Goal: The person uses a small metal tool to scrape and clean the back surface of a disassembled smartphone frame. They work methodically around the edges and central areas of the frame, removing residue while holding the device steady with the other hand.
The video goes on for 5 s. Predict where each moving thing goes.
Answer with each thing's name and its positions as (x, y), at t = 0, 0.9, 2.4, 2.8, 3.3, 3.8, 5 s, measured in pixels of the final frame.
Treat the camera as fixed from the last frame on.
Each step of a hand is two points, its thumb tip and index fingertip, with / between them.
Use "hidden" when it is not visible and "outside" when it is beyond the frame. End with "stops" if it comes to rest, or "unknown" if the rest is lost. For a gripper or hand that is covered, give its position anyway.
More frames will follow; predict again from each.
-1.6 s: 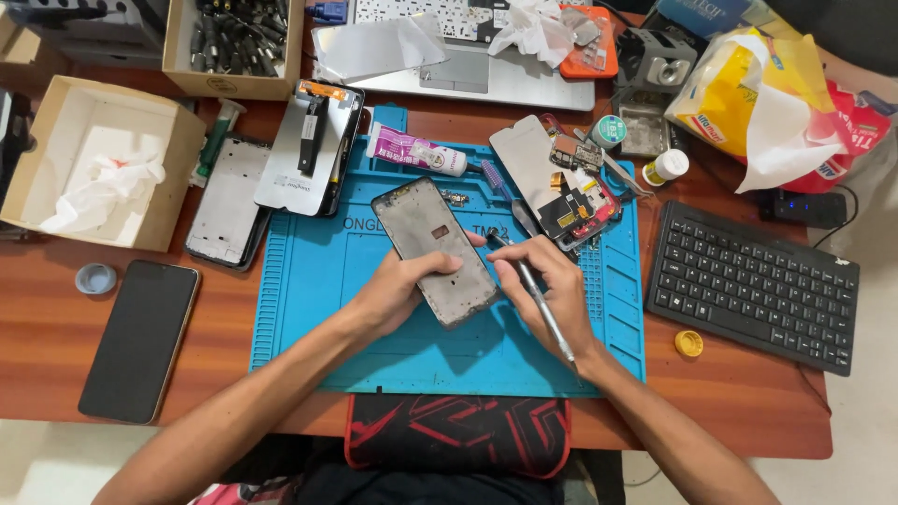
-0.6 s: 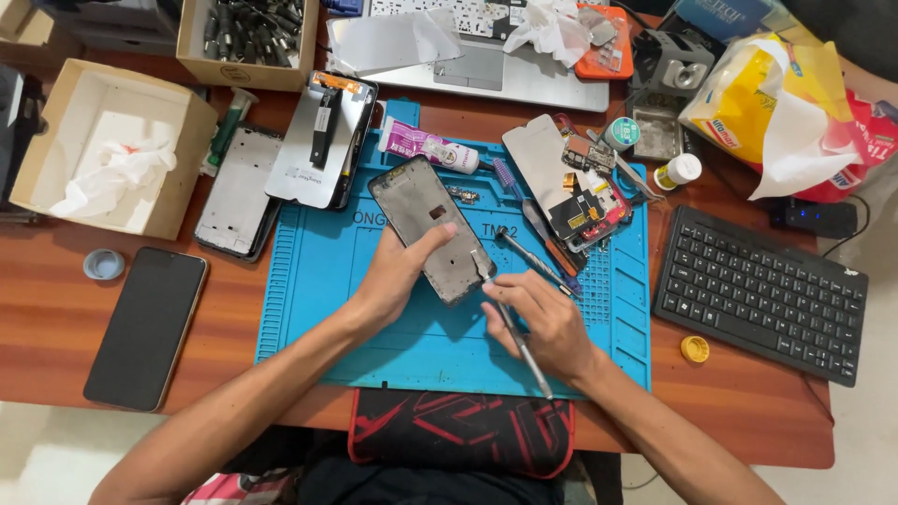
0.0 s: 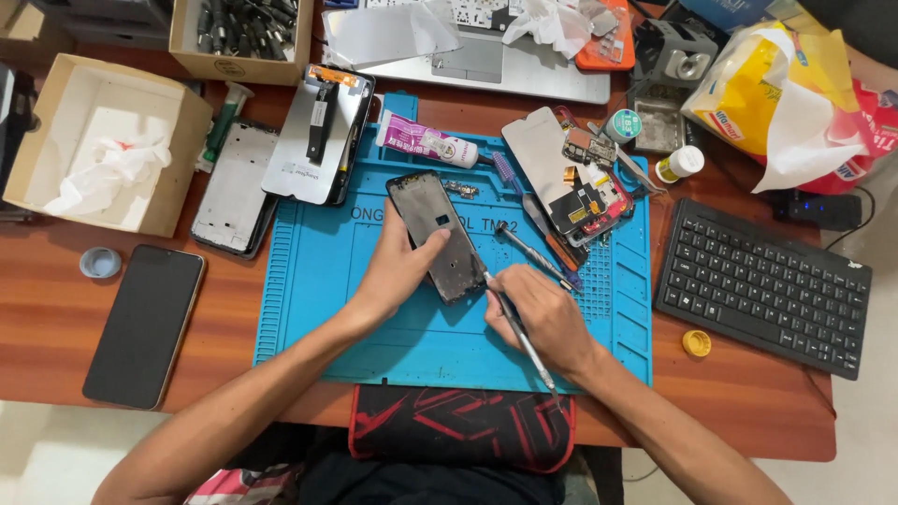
gray smartphone frame with black rim: (436, 236) (436, 237) (443, 255) stops
slim metal scraper knife: (519, 331) (520, 326) (522, 329) (519, 309) (520, 309) (517, 311) (524, 318)
left hand: (456, 230)/(406, 187) (450, 233)/(411, 181) (457, 250)/(411, 196) (465, 243)/(400, 206) (455, 228)/(429, 188) (449, 230)/(428, 193) (447, 230)/(425, 193)
right hand: (489, 291)/(490, 287) (488, 287)/(493, 292) (484, 288)/(498, 298) (481, 268)/(491, 277) (480, 270)/(490, 274) (483, 271)/(493, 281) (484, 277)/(503, 292)

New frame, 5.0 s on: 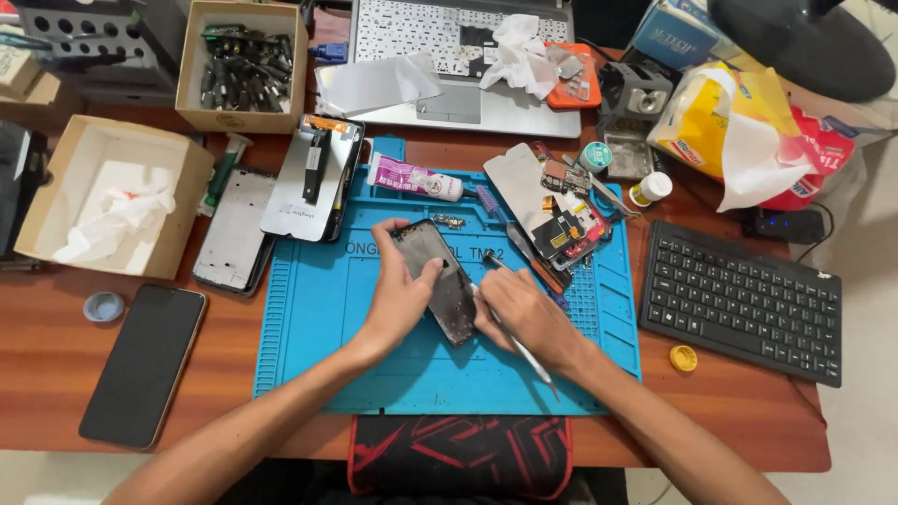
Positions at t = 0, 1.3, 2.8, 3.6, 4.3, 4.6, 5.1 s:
slim metal scraper knife: (514, 339) (525, 332) (519, 336) (510, 321) stops
right hand: (474, 302)/(493, 315) (481, 298)/(485, 293) (473, 304)/(484, 306) (469, 288)/(480, 295) (471, 285)/(480, 291) (474, 288)/(482, 294) (470, 293)/(484, 300)

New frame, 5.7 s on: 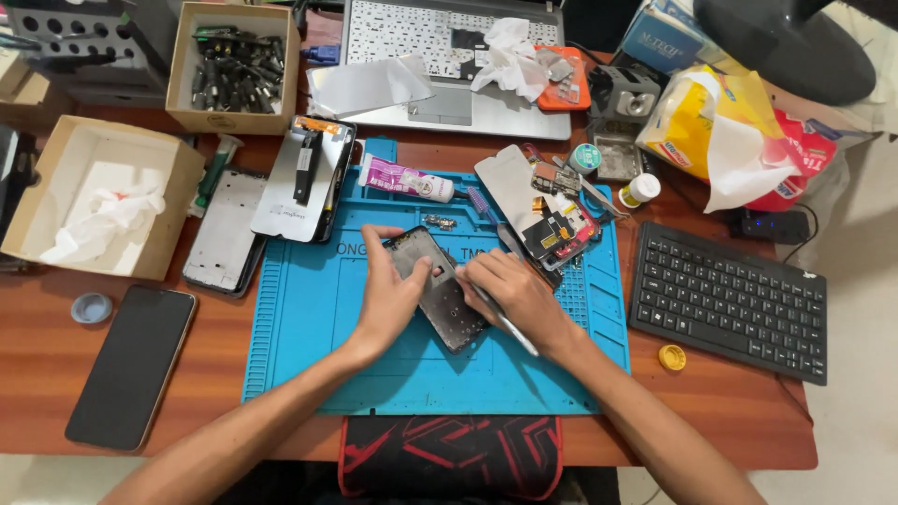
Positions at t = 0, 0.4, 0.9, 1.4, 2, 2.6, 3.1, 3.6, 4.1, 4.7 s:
slim metal scraper knife: (500, 316) (502, 320) (498, 309) (508, 347) (508, 346) (512, 347) (521, 335) (519, 342) stops
right hand: (457, 282)/(468, 288) (459, 289)/(468, 293) (456, 280)/(456, 276) (475, 318)/(478, 314) (474, 311)/(483, 319) (474, 310)/(486, 322) (478, 308)/(481, 296) (477, 311)/(482, 309) (473, 311)/(486, 316) (474, 315)/(490, 318)

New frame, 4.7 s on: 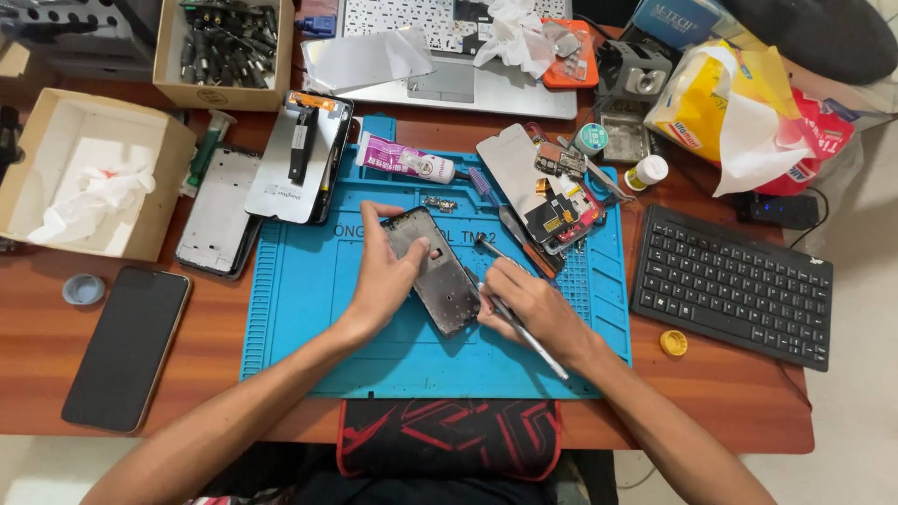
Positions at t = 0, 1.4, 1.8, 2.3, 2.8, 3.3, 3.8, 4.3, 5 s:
slim metal scraper knife: (525, 332) (523, 331) (517, 329) (524, 334) (526, 330) (515, 325) (516, 326) (518, 328) (508, 314)
right hand: (474, 301)/(491, 303) (472, 296)/(483, 299) (473, 292)/(484, 300) (477, 299)/(491, 305) (476, 294)/(490, 300) (468, 291)/(484, 299) (469, 294)/(485, 302) (470, 295)/(485, 301) (466, 288)/(469, 282)

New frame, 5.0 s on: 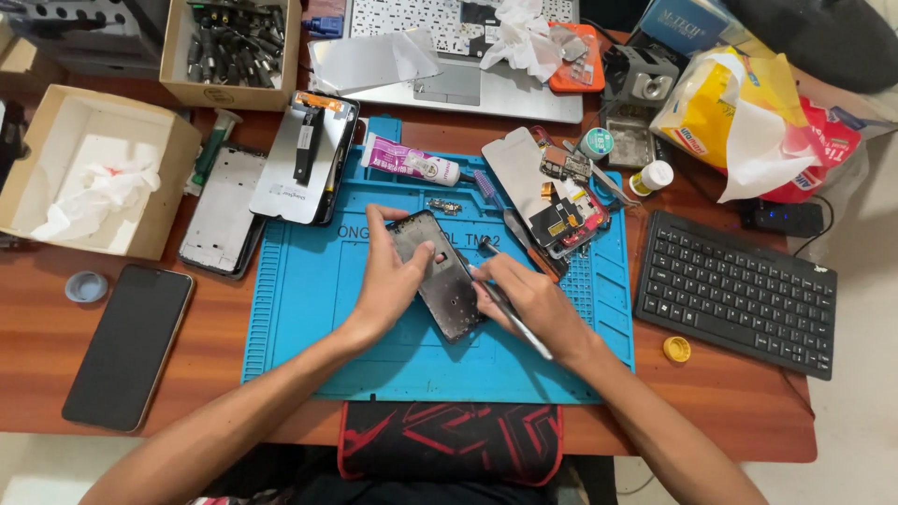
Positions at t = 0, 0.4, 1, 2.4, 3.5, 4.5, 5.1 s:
gray smartphone frame with black rim: (436, 275) (450, 292) stops
slim metal scraper knife: (512, 316) (510, 314) (502, 304) (499, 300) (504, 313) (521, 314) (506, 327)
left hand: (428, 243)/(410, 218) (436, 260)/(422, 233) (439, 262)/(423, 235) (444, 263)/(431, 236) (438, 262)/(426, 234) stops
right hand: (470, 289)/(474, 283) (469, 287)/(476, 286) (463, 276)/(470, 277) (463, 272)/(469, 270) (468, 277)/(471, 275) (486, 275)/(484, 267) (468, 287)/(474, 286)

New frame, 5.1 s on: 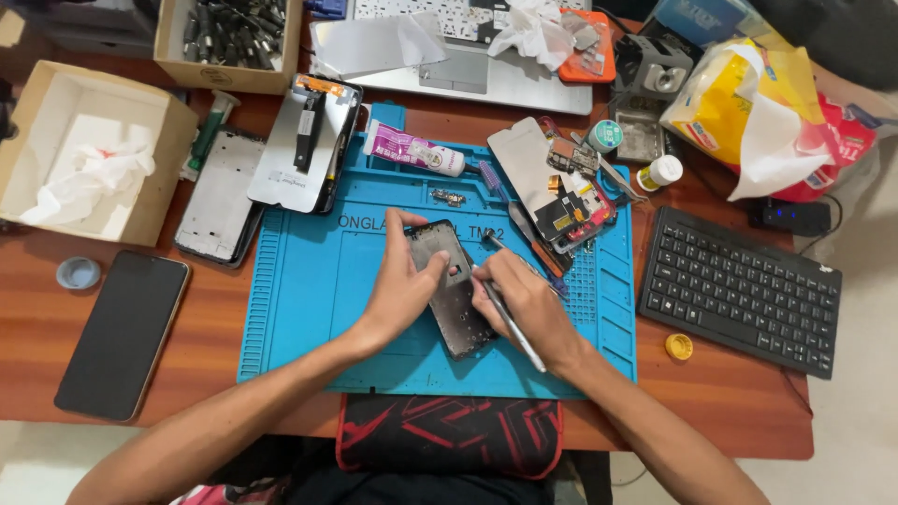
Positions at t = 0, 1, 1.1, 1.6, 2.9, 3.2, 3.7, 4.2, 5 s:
slim metal scraper knife: (509, 323) (519, 334) (516, 325) (510, 309) (522, 313) (518, 319) (516, 315) (525, 314) (567, 283)
left hand: (439, 253)/(427, 227) (437, 256)/(426, 230) (439, 254)/(428, 228) (441, 252)/(428, 224) (452, 266)/(444, 238) (452, 265)/(442, 241) (447, 267)/(440, 240) (455, 254)/(464, 221) (471, 262)/(467, 215)
right hand: (471, 281)/(477, 280) (476, 291)/(489, 300) (473, 283)/(484, 292) (471, 273)/(476, 275) (473, 273)/(481, 271) (475, 274)/(481, 271) (473, 272)/(482, 269) (493, 269)/(494, 264) (505, 259)/(500, 233)

